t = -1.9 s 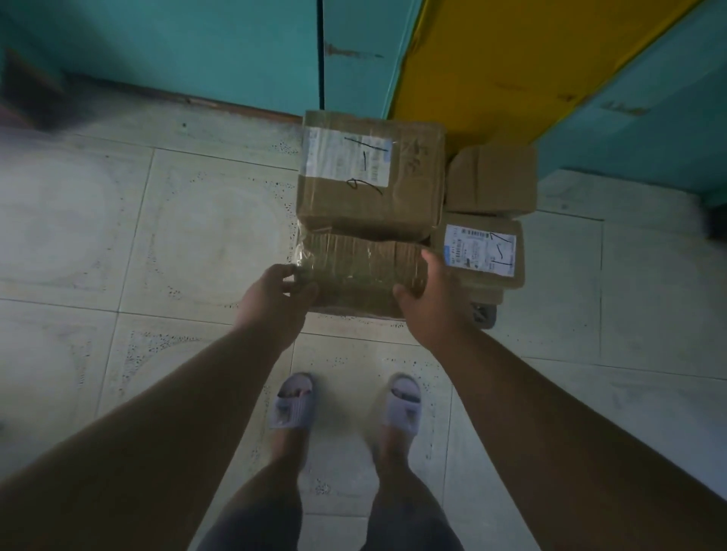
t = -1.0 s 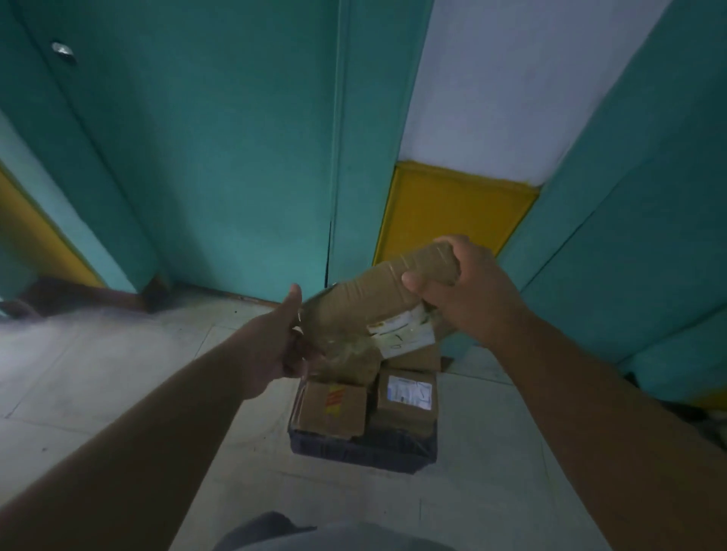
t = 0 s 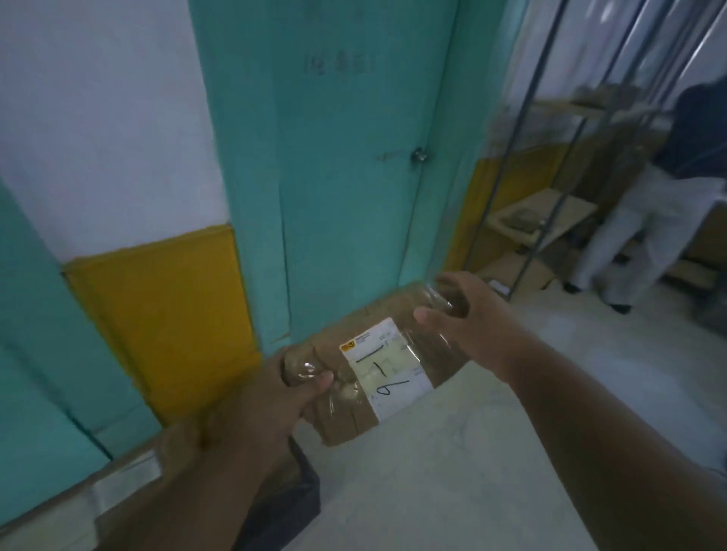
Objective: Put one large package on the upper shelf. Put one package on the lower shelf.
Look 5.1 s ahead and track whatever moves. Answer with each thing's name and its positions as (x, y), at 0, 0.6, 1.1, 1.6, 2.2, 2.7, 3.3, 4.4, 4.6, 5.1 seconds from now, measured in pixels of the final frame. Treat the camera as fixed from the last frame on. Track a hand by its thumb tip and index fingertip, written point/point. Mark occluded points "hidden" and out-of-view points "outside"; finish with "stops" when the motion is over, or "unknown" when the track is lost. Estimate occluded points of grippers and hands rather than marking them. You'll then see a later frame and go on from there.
tape-wrapped brown package marked 1-6: (375, 361) (571, 245) (700, 203) outside outside (679, 71) (621, 94) hidden hidden hidden
left hand: (340, 372)/(321, 347) (552, 260)/(532, 265) (684, 188)/(681, 172) (722, 139)/(716, 128) (725, 97)/(723, 64) (674, 77)/(676, 53) (620, 89)/(607, 81) (712, 119)/(695, 115) (719, 149)/(708, 141) (641, 219)/(633, 214)
right hand: (411, 311)/(432, 278) (579, 266)/(604, 232) (708, 217)/outside outside outside (684, 75)/(690, 59) (629, 84)/(624, 76) outside outside (656, 165)/(636, 138)

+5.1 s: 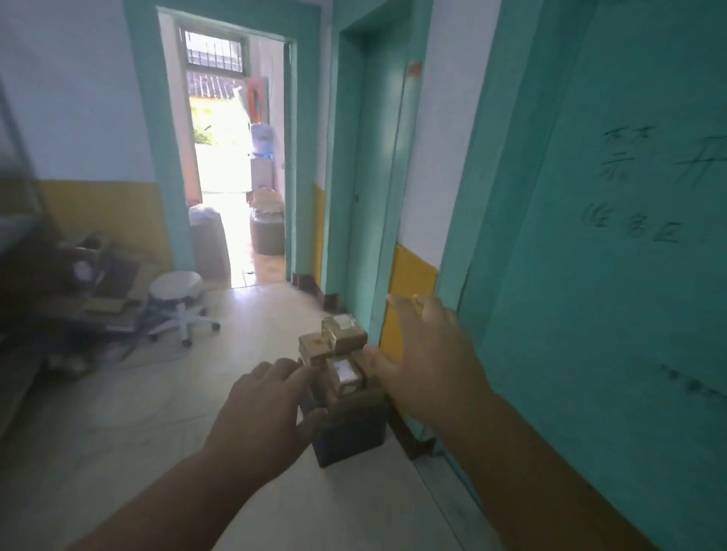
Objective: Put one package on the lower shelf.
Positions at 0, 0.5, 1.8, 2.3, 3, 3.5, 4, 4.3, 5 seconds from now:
cardboard box with yellow and red tape: (315, 347) (315, 347) (315, 347) (312, 344) (309, 258) (302, 231) (305, 229) (303, 237) (315, 304)
left hand: (332, 411)/(329, 371) (291, 310)/(295, 295) (304, 307)/(313, 307) (299, 341)/(303, 341) (300, 256)/(303, 257) (298, 223)/(301, 228) (297, 224)/(306, 218) (296, 237)/(314, 229) (305, 303)/(316, 308)
right hand: (365, 339)/(389, 287) (316, 268)/(333, 247) (319, 290)/(332, 284) (306, 348)/(320, 347) (312, 253)/(328, 249) (301, 215)/(324, 219) (304, 226)/(317, 229) (304, 225)/(320, 221) (300, 303)/(325, 298)

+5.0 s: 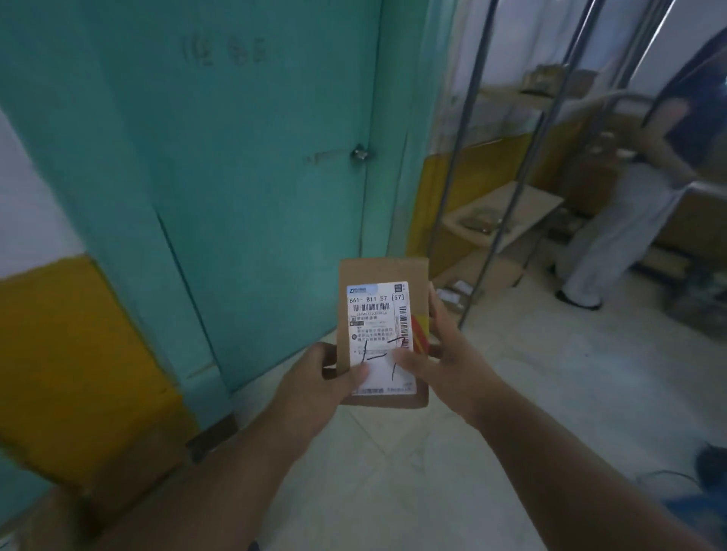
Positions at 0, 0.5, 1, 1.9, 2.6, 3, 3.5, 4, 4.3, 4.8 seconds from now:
cardboard box with yellow and red tape: (384, 332) (539, 247) (662, 225) (619, 186) (541, 186) (510, 202) stops
left hand: (368, 362)/(354, 354) (507, 235)/(503, 219) (636, 216)/(626, 202) (607, 188)/(591, 179) (562, 188)/(537, 195) (544, 202)/(526, 202) (553, 202)/(537, 203) (588, 252)/(575, 257) (587, 282)/(577, 294) (531, 360)/(521, 386)
right hand: (394, 354)/(423, 283) (554, 256)/(576, 233) (676, 231)/(695, 211) (632, 186)/(635, 176) (553, 182)/(545, 176) (520, 194)/(513, 194) (553, 183)/(539, 178) (603, 206)/(582, 205) (598, 227)/(573, 221) (520, 302)/(488, 291)

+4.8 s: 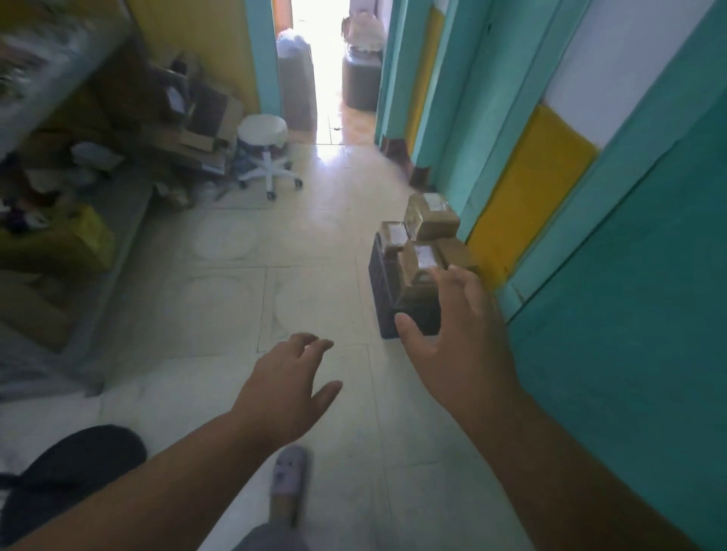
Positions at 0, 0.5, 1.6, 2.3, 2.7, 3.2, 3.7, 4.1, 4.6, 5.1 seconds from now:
cardboard box with blue-cornered white label: (420, 262) (420, 262) (420, 262) (417, 252) (420, 193) (445, 171) (416, 380) hidden hidden hidden
left hand: (340, 382)/(329, 341) (396, 212)/(397, 194) (413, 206)/(416, 208) (408, 233)/(411, 231) (427, 175)/(436, 168) (448, 140)/(475, 143) (417, 308)/(479, 320) unknown
right hand: (400, 312)/(430, 266) (443, 172)/(469, 156) (438, 191)/(456, 193) (421, 250)/(436, 260) (424, 184)/(434, 191) (435, 162)/(460, 165) (379, 385)/(406, 454) unknown

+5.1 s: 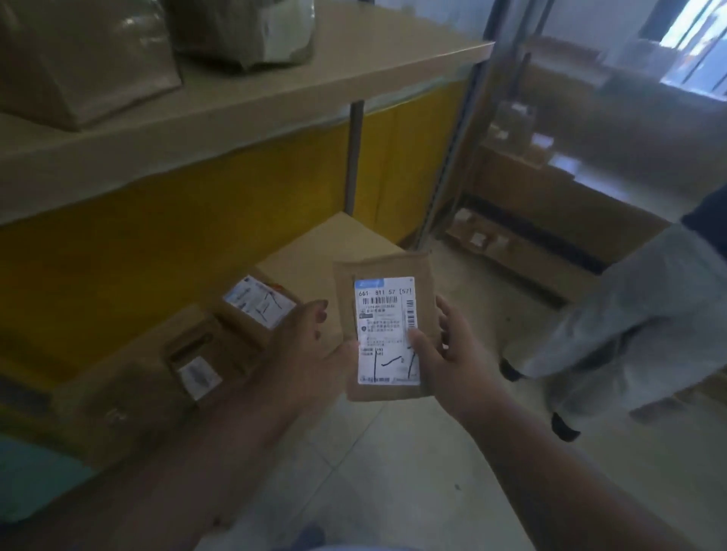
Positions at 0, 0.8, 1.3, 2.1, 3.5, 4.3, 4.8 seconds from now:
cardboard box with blue-cornered white label: (386, 327) (315, 278) stops
left hand: (359, 337)/(326, 297) (339, 293)/(306, 286) (345, 333)/(307, 332) unknown
right hand: (415, 333)/(427, 300) (327, 264)/(327, 260) (343, 275)/(322, 257) unknown

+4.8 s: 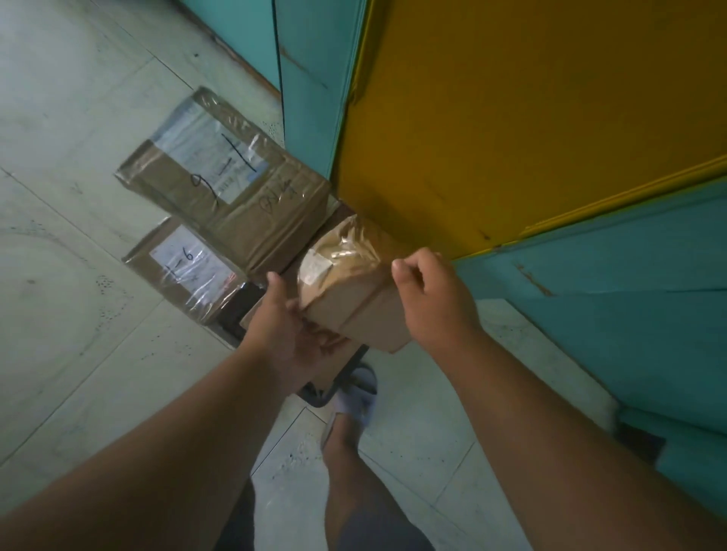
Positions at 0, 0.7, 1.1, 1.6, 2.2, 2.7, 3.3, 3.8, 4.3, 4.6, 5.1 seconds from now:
cardboard box with black-and-white label marked 1-7: (357, 284) hidden hidden hidden hidden hidden hidden outside outside outside hidden

